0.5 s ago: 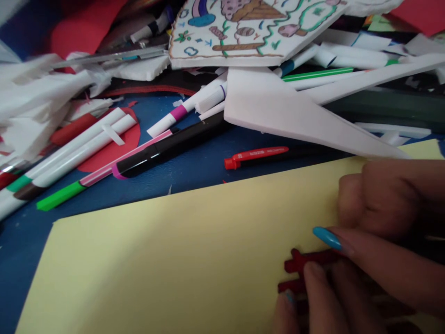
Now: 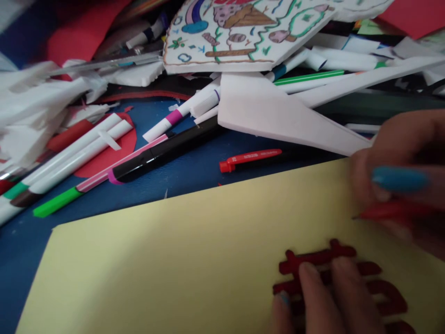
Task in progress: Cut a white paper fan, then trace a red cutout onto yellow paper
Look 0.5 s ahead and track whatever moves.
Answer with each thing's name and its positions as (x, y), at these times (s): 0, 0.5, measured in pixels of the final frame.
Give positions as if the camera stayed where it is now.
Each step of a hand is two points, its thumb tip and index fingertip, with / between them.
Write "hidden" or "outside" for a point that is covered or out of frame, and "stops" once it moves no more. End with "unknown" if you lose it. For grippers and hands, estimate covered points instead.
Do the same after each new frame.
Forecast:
left hand: outside/(386, 323) (347, 316)/(327, 268)

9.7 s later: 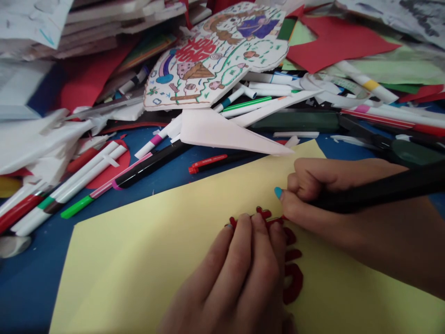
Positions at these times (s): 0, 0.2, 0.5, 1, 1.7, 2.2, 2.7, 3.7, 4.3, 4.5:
black pen with red ends: (382, 189) (384, 190) (395, 161) (382, 202) (380, 197) (378, 166) (376, 158) (382, 178) (372, 178) (374, 191)
right hand: (286, 192)/(325, 207) (287, 195)/(323, 208) (292, 184)/(339, 200) (270, 204)/(312, 220) (277, 197)/(316, 214) (291, 186)/(333, 205) (292, 185)/(334, 203) (280, 189)/(320, 204) (263, 195)/(303, 211) (265, 197)/(303, 214)

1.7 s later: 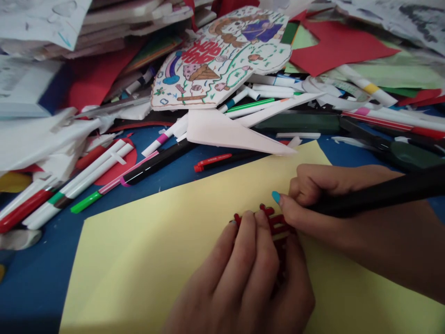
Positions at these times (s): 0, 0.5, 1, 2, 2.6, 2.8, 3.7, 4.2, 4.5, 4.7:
black pen with red ends: (379, 194) (377, 165) (376, 158) (382, 176) (372, 176) (374, 189) (386, 186) (391, 183) (368, 192) (367, 196)
left hand: (273, 277)/(288, 235) (271, 283)/(289, 237) (271, 281)/(288, 238) (266, 286)/(278, 222) (274, 288)/(279, 226) (275, 288)/(279, 226) (271, 289)/(280, 225) (267, 281)/(286, 243) (263, 279)/(282, 249) (263, 278)/(282, 249)
right hand: (280, 195)/(319, 211) (294, 185)/(335, 202) (295, 184)/(336, 201) (283, 187)/(322, 201) (267, 192)/(306, 208) (269, 195)/(306, 211) (287, 194)/(329, 206) (289, 187)/(345, 206) (274, 200)/(318, 212) (271, 200)/(315, 214)

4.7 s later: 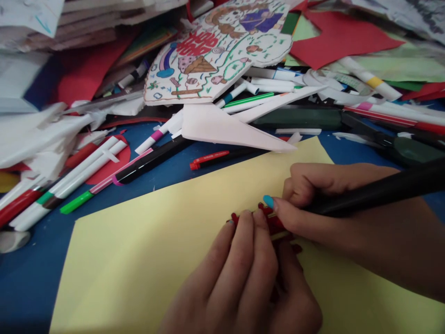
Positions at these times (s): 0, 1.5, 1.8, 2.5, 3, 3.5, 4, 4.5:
black pen with red ends: (372, 195) (389, 184) (392, 181) (383, 209) (392, 209) (399, 204) (406, 208) (427, 175)
left hand: (261, 279)/(281, 249) (267, 286)/(283, 231) (270, 292)/(287, 233) (265, 286)/(285, 229) (271, 286)/(288, 228) (267, 280)/(287, 226) (262, 281)/(285, 228) (262, 284)/(288, 238)
right hand: (270, 199)/(315, 214) (284, 196)/(329, 209) (278, 192)/(325, 206) (272, 204)/(311, 223) (278, 199)/(324, 218) (291, 199)/(336, 218) (296, 200)/(344, 217) (301, 184)/(363, 207)

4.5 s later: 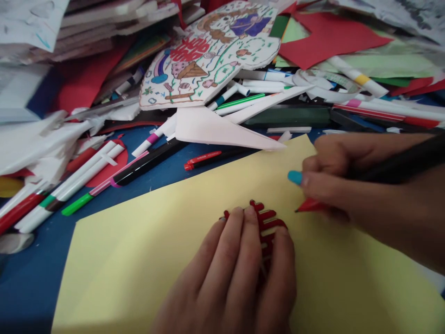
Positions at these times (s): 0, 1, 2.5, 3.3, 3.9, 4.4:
black pen with red ends: (396, 166) (377, 224) (371, 219) (377, 215) (386, 208) (372, 243)
left hand: (255, 278)/(278, 232) (253, 271)/(276, 240) (251, 270)/(277, 243) (246, 271)/(278, 241) (256, 275)/(282, 241) (249, 271)/(268, 249)
right hand: (288, 180)/(344, 199) (276, 212)/(318, 233) (268, 214)/(310, 237) (280, 211)/(325, 228) (289, 211)/(332, 226) (330, 194)/(388, 230)

